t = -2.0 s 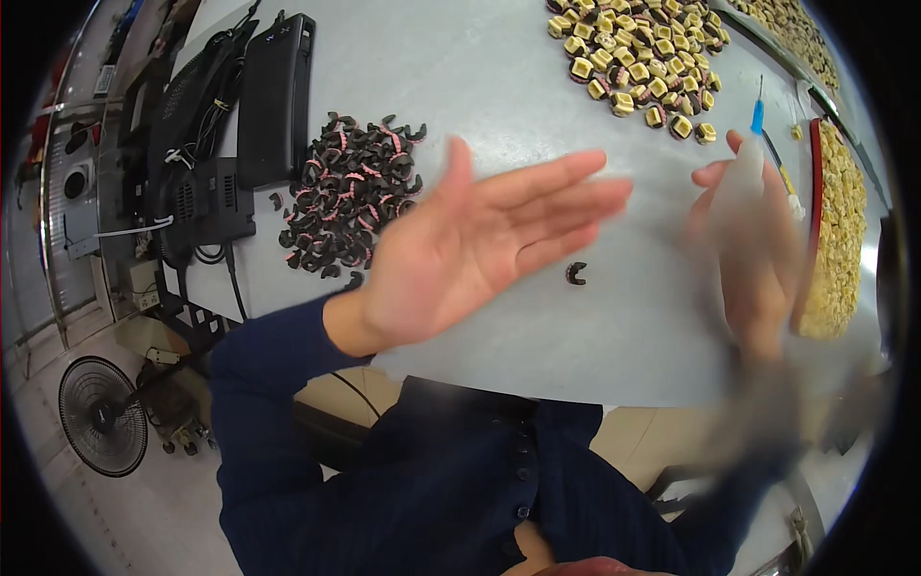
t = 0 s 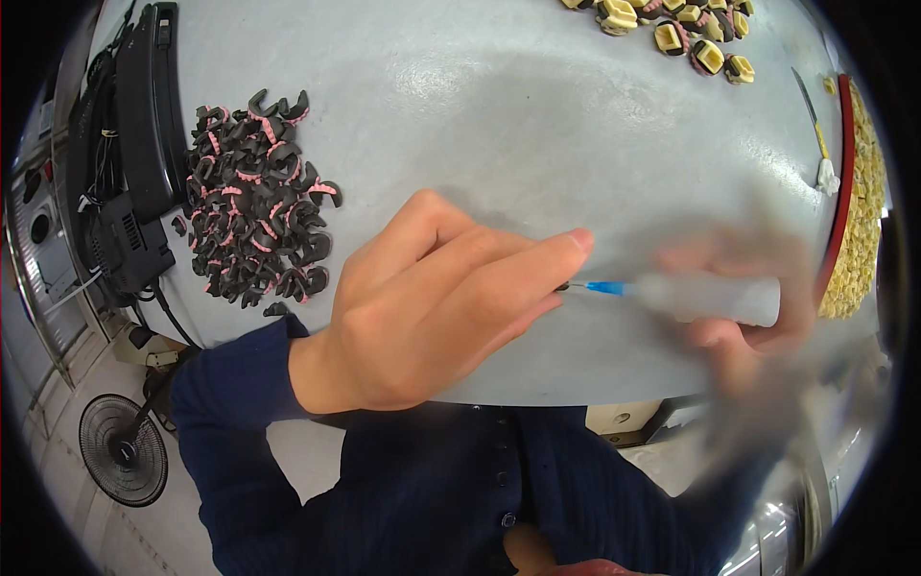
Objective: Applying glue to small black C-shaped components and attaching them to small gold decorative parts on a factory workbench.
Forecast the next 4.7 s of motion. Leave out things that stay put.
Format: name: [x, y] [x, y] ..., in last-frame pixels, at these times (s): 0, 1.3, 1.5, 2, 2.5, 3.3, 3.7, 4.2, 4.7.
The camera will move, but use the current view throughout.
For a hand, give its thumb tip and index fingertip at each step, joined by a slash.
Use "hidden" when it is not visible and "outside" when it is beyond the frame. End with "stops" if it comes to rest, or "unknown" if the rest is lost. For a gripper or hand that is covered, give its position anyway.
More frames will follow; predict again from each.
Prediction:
glue bottle with blue needle tip: [698, 298] [697, 290] [697, 290] [765, 245] [767, 241] [758, 252] [713, 299] [662, 332] [669, 328]
black and pink C-shaped piece: hidden hidden hidden hidden [336, 189] [520, 262] [530, 269] hidden hidden
left hand: [527, 289]/[568, 239] [522, 282]/[562, 229] [521, 283]/[563, 227] [412, 261]/[419, 231] [293, 207]/[317, 171] [459, 310]/[485, 289] [498, 299]/[526, 280] [510, 323]/[533, 282] [505, 324]/[529, 283]
right hand: [661, 327]/[719, 265] [696, 338]/[716, 246] [692, 363]/[716, 251] [790, 269]/[781, 208] [789, 254]/[779, 195] [774, 260]/[770, 207] [728, 336]/[731, 252] [641, 413]/[689, 305] [653, 404]/[694, 296]

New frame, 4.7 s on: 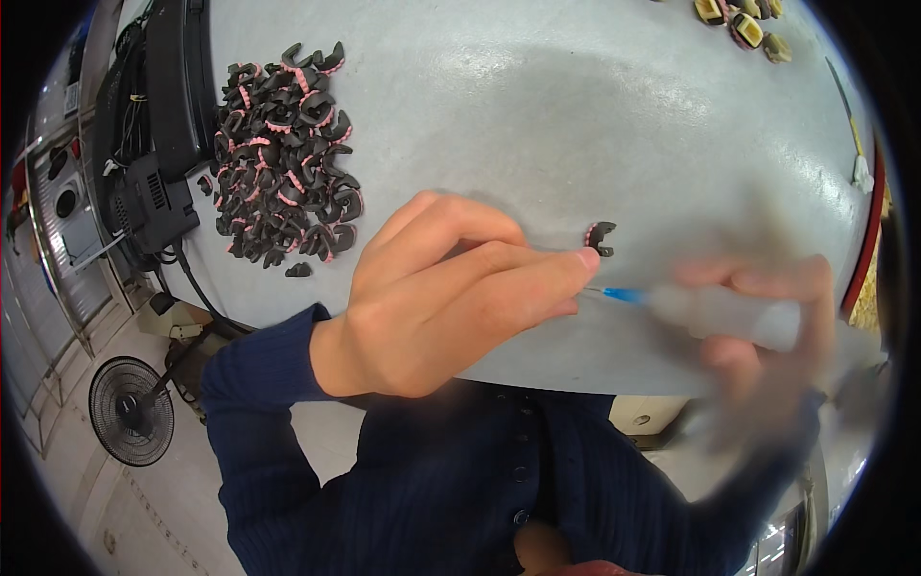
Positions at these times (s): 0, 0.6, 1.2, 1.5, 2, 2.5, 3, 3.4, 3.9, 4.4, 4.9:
glue bottle with blue needle tip: [717, 314] [717, 308] [771, 300] [759, 296] [735, 346] [747, 347] [694, 350] [687, 355] [695, 351] [711, 331] [746, 324]
black and pink C-shaped piece: [298, 269] [298, 269] [298, 269] [330, 274] [546, 326] [548, 323] [550, 319] [556, 320] [561, 320] [548, 312] [558, 314]
left hand: [543, 300]/[575, 249] [540, 293]/[578, 240] [322, 275]/[288, 266] [345, 272]/[330, 262] [499, 353]/[529, 341] [515, 343]/[552, 336] [542, 354]/[533, 331] [550, 353]/[536, 337] [551, 354]/[539, 338] [549, 355]/[538, 337] [369, 251]/[334, 232]
right hand: [696, 396]/[741, 284] [686, 407]/[743, 283] [763, 340]/[786, 254] [763, 345]/[789, 254] [714, 419]/[757, 301] [741, 391]/[767, 290] [677, 416]/[720, 328] [643, 424]/[708, 336] [676, 424]/[721, 325] [694, 406]/[748, 305] [736, 377]/[774, 276]

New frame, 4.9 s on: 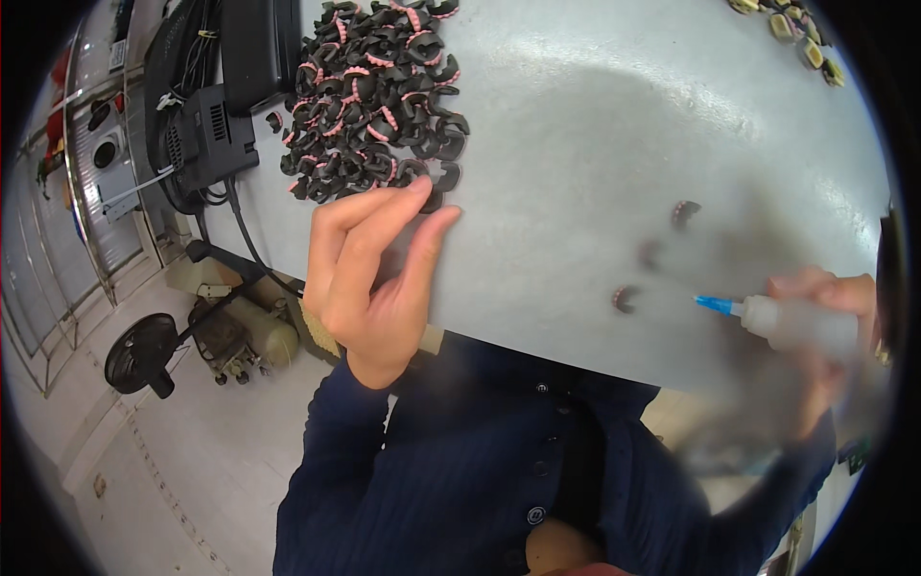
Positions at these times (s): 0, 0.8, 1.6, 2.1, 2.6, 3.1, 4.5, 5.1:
glue bottle with blue needle tip: [797, 324] [756, 365] [702, 344] [705, 339] [732, 341] [763, 338] [741, 298] [746, 291]
black and pink C-shaped piece: hidden [551, 301] [576, 294] [574, 293] [575, 293] [568, 289] stops
black and pink C-shaped piece: hidden [448, 174] [448, 174] [448, 174] [448, 174] [482, 178] [604, 233] [599, 231]
left hand: [443, 212]/[417, 182] [536, 319]/[557, 279] [559, 321]/[568, 273] [558, 319]/[566, 275] [558, 320]/[565, 273] [465, 193]/[460, 176] [580, 240]/[598, 200] [570, 237]/[599, 184]
right hand: [787, 372]/[822, 282] [745, 417]/[786, 339] [664, 406]/[728, 321] [680, 410]/[736, 314] [695, 387]/[766, 305] [732, 373]/[791, 299] [715, 342]/[769, 260] [740, 355]/[784, 273]

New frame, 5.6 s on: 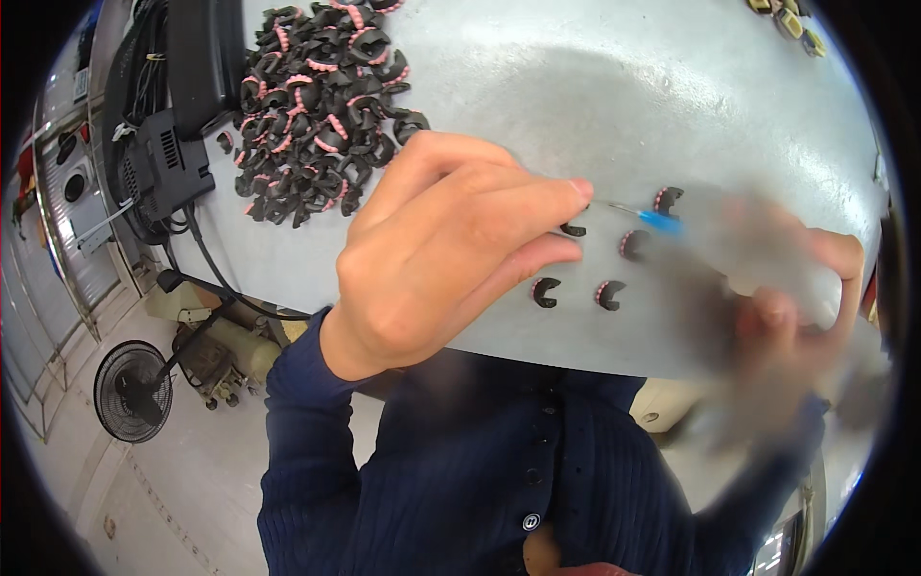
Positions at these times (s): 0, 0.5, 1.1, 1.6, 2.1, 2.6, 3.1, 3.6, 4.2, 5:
glue bottle with blue needle tip: [763, 264] [779, 272] [790, 280] [820, 218] [796, 212] [801, 214] [800, 210] [799, 201] [814, 215] [808, 229]
black and pink C-shaped piece: hidden hidden [471, 84] [634, 129] stops
black and pink C-shaped piece: hidden hidden hidden hidden hidden hidden hidden hidden [449, 156] [529, 157]
left hand: [546, 236]/[565, 182] [397, 119]/[391, 91] [420, 96]/[448, 60] [587, 133]/[624, 104] [583, 133]/[642, 75] [577, 135]/[642, 67] [592, 138]/[658, 59] [599, 135]/[659, 53] [418, 190]/[421, 134] [486, 195]/[533, 149]
right hand: [763, 295]/[786, 231] [775, 285]/[803, 223] [801, 313]/[810, 231] [839, 229]/[828, 171] [799, 238]/[814, 179] [801, 241]/[812, 175] [803, 245]/[815, 171] [794, 219]/[813, 172] [824, 221]/[824, 177] [817, 245]/[821, 187]

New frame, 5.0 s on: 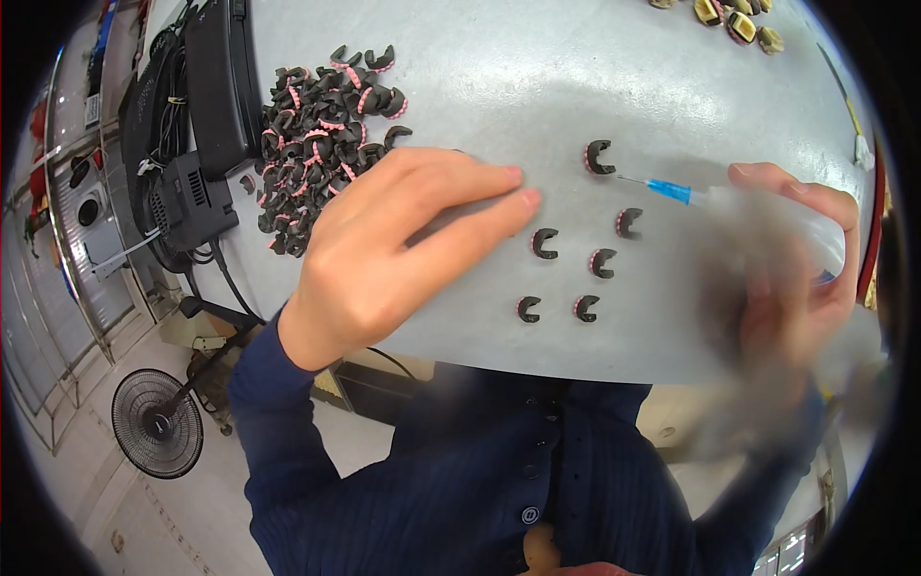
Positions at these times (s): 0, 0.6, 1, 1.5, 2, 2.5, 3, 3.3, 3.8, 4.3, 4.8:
glue bottle with blue needle tip: [770, 225] [773, 228] [760, 230] [708, 224] [710, 222] [712, 221] [711, 212] [715, 207] [832, 222] [815, 231] [815, 231]
black and pink C-shaped piece: [500, 194] [551, 193] [540, 188] [545, 186] [546, 187] [548, 188] [549, 188] [547, 180] [542, 179] [528, 155] [500, 131]
left hand: [471, 227]/[504, 186] [510, 225]/[554, 181] [520, 218]/[553, 161] [525, 206]/[548, 154] unknown
right hand: [779, 238]/[781, 181] [787, 257]/[782, 177] [777, 259]/[777, 180] [705, 254]/[726, 179] [699, 261]/[728, 187] [706, 259]/[728, 185] [710, 250]/[734, 170] [717, 236]/[728, 173] [796, 220]/[840, 203] [837, 235]/[868, 217] unknown

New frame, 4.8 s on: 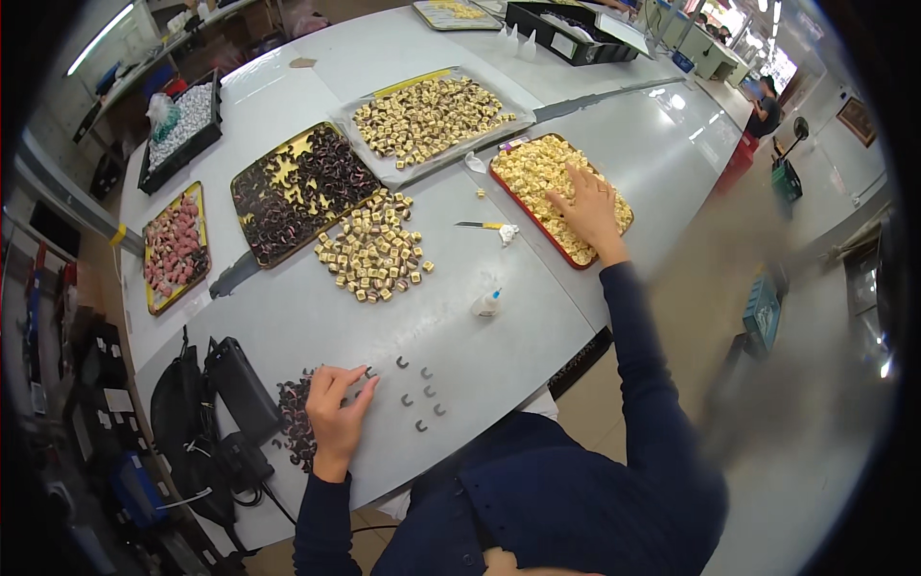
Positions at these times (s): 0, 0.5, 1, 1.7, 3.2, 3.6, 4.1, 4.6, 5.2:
black and pink C-shaped piece: [370, 373] [374, 375] [381, 382] [373, 399] [420, 385] [441, 392] [442, 394] [447, 397] [464, 386]
small gold decorative part: hidden hidden hidden hidden [543, 312] [458, 390] [455, 389] [454, 392] [468, 385]
left hand: [369, 383]/[360, 371] [372, 386]/[363, 372] [378, 392]/[371, 376] [373, 409]/[365, 391] [419, 394]/[404, 373] [441, 403]/[430, 382] [443, 404]/[429, 386] [449, 408]/[435, 385] [412, 412]/[399, 393]
right hand: [555, 190]/[575, 166] [551, 193]/[567, 182] [559, 189]/[567, 184] [524, 272]/[523, 253] [540, 324]/[532, 302] [464, 394]/[447, 379] [462, 390]/[450, 381] [461, 392]/[450, 383] [471, 392]/[457, 385]

